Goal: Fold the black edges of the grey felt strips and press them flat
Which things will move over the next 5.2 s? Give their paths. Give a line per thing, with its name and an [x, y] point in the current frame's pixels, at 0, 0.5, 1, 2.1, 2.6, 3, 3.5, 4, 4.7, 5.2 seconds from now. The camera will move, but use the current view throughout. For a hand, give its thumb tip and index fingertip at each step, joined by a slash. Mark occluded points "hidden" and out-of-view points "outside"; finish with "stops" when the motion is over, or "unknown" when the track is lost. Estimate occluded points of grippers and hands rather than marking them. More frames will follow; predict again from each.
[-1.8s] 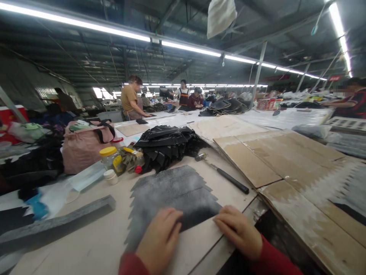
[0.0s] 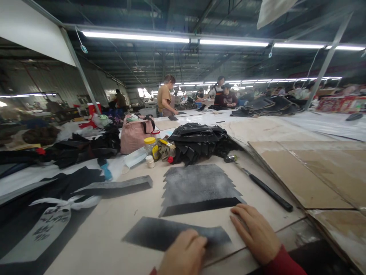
wide grey felt strip: [174, 235] [188, 234] stops
black strip with folded edges: hidden hidden hidden [186, 133] [152, 143] [114, 184] [112, 185] [111, 183] [168, 131] [172, 144]
left hand: [200, 250]/[207, 242] [140, 193]/[145, 188] [136, 190]/[144, 187] [139, 188]/[143, 186] [138, 176]/[142, 173] [120, 174]/[120, 187] [118, 174]/[119, 183] [118, 173]/[117, 183] [135, 180]/[138, 180] [140, 187]/[142, 186]
right hand: [234, 220]/[231, 214] [237, 222]/[232, 211] [185, 192]/[181, 189] [183, 139]/[185, 135] [152, 143]/[155, 144] [122, 168]/[125, 179] [124, 171]/[126, 180] [128, 175]/[131, 181] [175, 128]/[176, 130] [175, 143]/[175, 143]

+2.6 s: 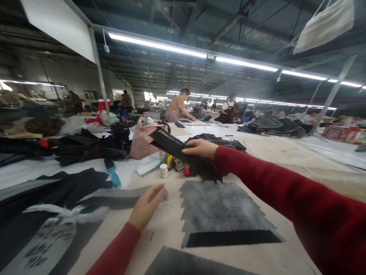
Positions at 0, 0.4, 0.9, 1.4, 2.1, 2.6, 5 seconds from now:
black strip with folded edges: [184, 153] [151, 203] [148, 204] [147, 200] [191, 140] [193, 154] [201, 157]
left hand: [164, 190]/[164, 186] [147, 186]/[144, 202] [146, 186]/[144, 197] [144, 185]/[140, 197] [156, 193]/[158, 193] [157, 202]/[159, 199] unknown
right hand: [182, 152]/[182, 153] [151, 179]/[151, 193] [152, 184]/[152, 194] [156, 189]/[157, 196] [200, 137]/[199, 139] [196, 154]/[194, 153] outside

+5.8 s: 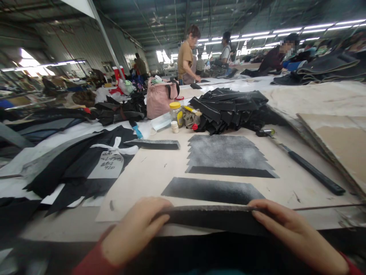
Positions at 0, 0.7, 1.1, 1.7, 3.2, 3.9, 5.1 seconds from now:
wide grey felt strip: [213, 191] [213, 191] [213, 191] [213, 191] [204, 189] [203, 190] [194, 191]
narrow black strip with grey edge: [210, 218] [214, 190] [212, 189] [210, 189] [211, 189] [214, 189] [207, 190]
left hand: [168, 215]/[175, 208] [169, 185]/[172, 175] [172, 186]/[173, 177] [171, 187]/[173, 178] [176, 187]/[175, 189] [206, 193]/[210, 190] [252, 195]/[259, 194]
right hand: [253, 217]/[243, 208] [256, 190]/[252, 176] [253, 191]/[250, 177] [255, 190]/[249, 178] [269, 203]/[254, 197] [245, 212]/[241, 191] [269, 199]/[259, 192]

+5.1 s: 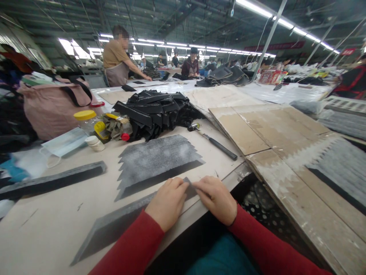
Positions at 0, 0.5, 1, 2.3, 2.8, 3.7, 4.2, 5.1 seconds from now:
wide grey felt strip: [140, 215] [140, 215] [141, 214] [138, 211] [144, 204] [145, 202] [164, 193] [169, 193]
narrow black strip with grey edge: [140, 216] [140, 216] [141, 215] [140, 211] [145, 205] [146, 204] [164, 194] [170, 193]
left hand: [185, 194]/[191, 189] [186, 193]/[194, 182] [186, 192]/[193, 184] [185, 189]/[181, 180] [179, 182]/[184, 178] [181, 185]/[184, 187] [174, 181]/[181, 177] [165, 184]/[175, 182]
right hand: [198, 190]/[191, 187] [197, 192]/[193, 189] [199, 194]/[192, 188] [188, 184]/[191, 185] [195, 179]/[194, 181] [192, 182]/[192, 184] [195, 181]/[195, 176] [182, 186]/[187, 185]

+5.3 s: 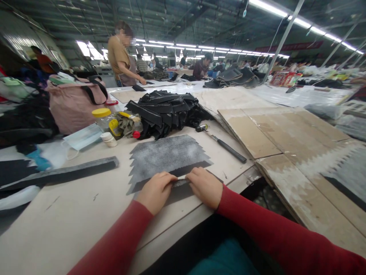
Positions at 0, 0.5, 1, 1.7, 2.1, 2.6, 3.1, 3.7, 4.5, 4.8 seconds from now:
wide grey felt strip: [177, 191] [173, 194] [166, 197] [160, 198] [159, 198] [163, 197] [173, 251] [159, 249] stops
narrow black strip with grey edge: [177, 192] [173, 195] [166, 197] [160, 199] [159, 198] [163, 199] [172, 252] [157, 249] stops
left hand: [169, 184]/[178, 182] [166, 188]/[177, 188] [155, 190]/[164, 189] [143, 196]/[152, 191] [137, 202]/[151, 197] [143, 204]/[148, 197] [136, 207]/[138, 189] [138, 200]/[143, 196] [136, 196]/[145, 193] [134, 199]/[143, 199]
right hand: [191, 184]/[187, 182] [178, 189]/[181, 190] [177, 188]/[169, 188] [165, 193]/[158, 192] [159, 197]/[159, 199] [184, 187]/[185, 190] [193, 245]/[186, 232] [155, 199]/[149, 196] [154, 197]/[145, 195] [154, 198]/[147, 199]

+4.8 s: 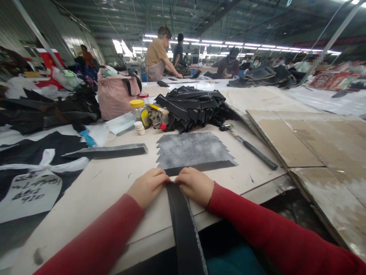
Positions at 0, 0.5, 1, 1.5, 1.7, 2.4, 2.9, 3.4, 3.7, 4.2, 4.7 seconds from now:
wide grey felt strip: [185, 233] [184, 231] [184, 233] [185, 234] [184, 234] [221, 231] [204, 182] [202, 187] [203, 187] [203, 187] [195, 187]
narrow black strip with grey edge: [184, 233] [183, 231] [183, 233] [184, 234] [182, 234] [219, 232] [204, 183] [202, 188] [203, 188] [203, 187] [195, 189]
left hand: [164, 182]/[170, 184] [160, 184]/[168, 187] [170, 187]/[177, 186] [169, 189]/[178, 183] [168, 190]/[179, 183] [164, 193]/[170, 192] [167, 189]/[162, 193] [167, 189]/[170, 184] [167, 189]/[169, 188] [171, 191]/[169, 191] [178, 193]/[178, 176]
right hand: [181, 185]/[174, 185] [178, 185]/[177, 188] [185, 184]/[176, 185] [187, 183]/[181, 184] [188, 185]/[183, 187] [202, 173]/[198, 169] [180, 183]/[184, 182] [178, 186]/[172, 185] [178, 186]/[174, 188] [179, 200]/[176, 183] [197, 180]/[188, 179]

